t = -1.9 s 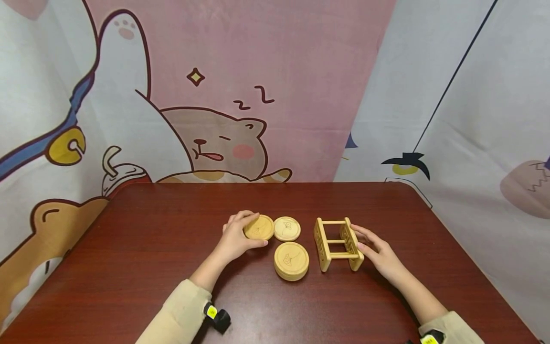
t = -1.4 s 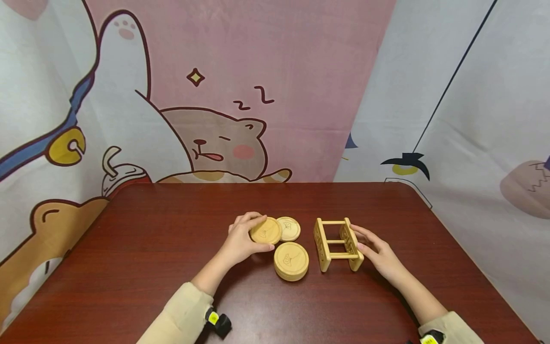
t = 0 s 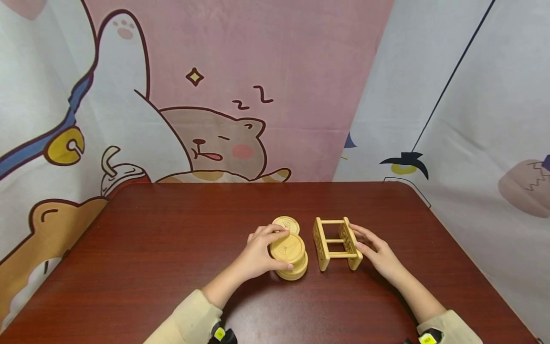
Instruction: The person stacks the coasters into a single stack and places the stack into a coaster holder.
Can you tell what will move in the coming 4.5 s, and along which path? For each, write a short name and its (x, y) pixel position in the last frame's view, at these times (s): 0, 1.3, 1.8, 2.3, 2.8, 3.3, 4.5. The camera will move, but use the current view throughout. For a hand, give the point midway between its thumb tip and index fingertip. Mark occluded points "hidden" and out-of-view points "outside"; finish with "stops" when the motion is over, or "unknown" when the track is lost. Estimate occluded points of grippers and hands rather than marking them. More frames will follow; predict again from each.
left hand: (297, 250) (301, 258) (300, 255) (288, 235) (281, 225) (285, 226) (291, 228)

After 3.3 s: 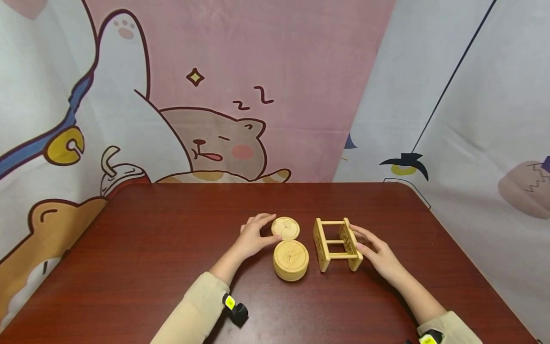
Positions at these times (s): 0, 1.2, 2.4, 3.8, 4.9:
pale round bamboo coaster: (285, 228) (285, 229) (281, 223) (285, 223) (291, 238)
left hand: (285, 227) (291, 229) (289, 224) (293, 224) (300, 240)

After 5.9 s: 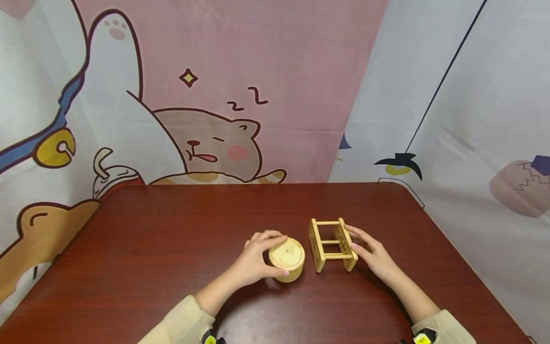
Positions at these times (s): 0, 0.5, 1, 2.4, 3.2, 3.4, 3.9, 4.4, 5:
right hand: (355, 236) (355, 236) (356, 235) (356, 237) (329, 259) (322, 263) (307, 275) (302, 270) (299, 265)

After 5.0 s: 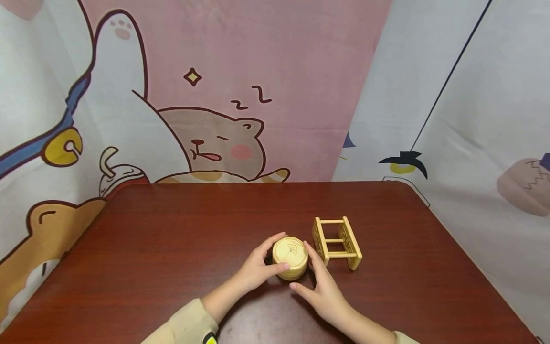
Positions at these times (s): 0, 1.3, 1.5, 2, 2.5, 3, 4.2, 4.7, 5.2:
left hand: (293, 250) (295, 250) (296, 250) (294, 250) (292, 249) (287, 244) (287, 236) (290, 239) (289, 242)
right hand: (303, 264) (300, 263) (300, 263) (299, 262) (298, 261) (299, 257) (302, 250) stops

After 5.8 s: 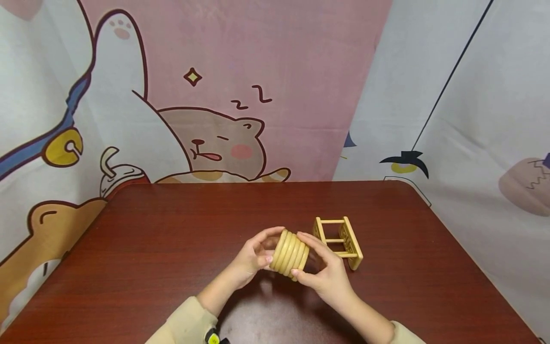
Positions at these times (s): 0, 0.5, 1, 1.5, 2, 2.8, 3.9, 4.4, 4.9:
stack of bamboo coasters: (290, 254) (291, 254) (291, 256) (293, 256) (295, 257) (302, 252) (319, 242) (324, 238) (330, 232)
left hand: (287, 246) (291, 250) (290, 250) (293, 252) (293, 255) (301, 250) (321, 238) (327, 234) (333, 228)
right hand: (301, 254) (302, 253) (302, 255) (305, 256) (306, 257) (312, 251) (329, 242) (334, 238) (341, 233)

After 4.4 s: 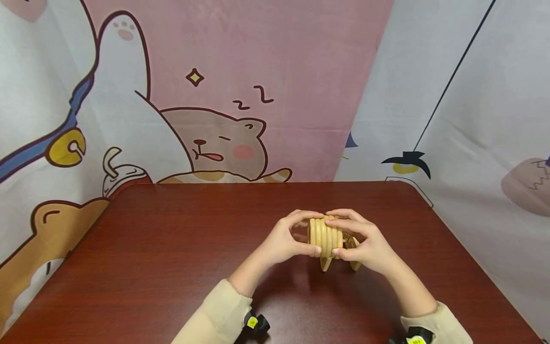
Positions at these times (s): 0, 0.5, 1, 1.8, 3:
stack of bamboo coasters: (326, 238) (332, 232) (338, 230) (344, 230) hidden
left hand: (329, 234) (335, 228) (341, 225) (350, 227) unknown
right hand: (336, 238) (342, 233) (349, 230) (357, 229) unknown

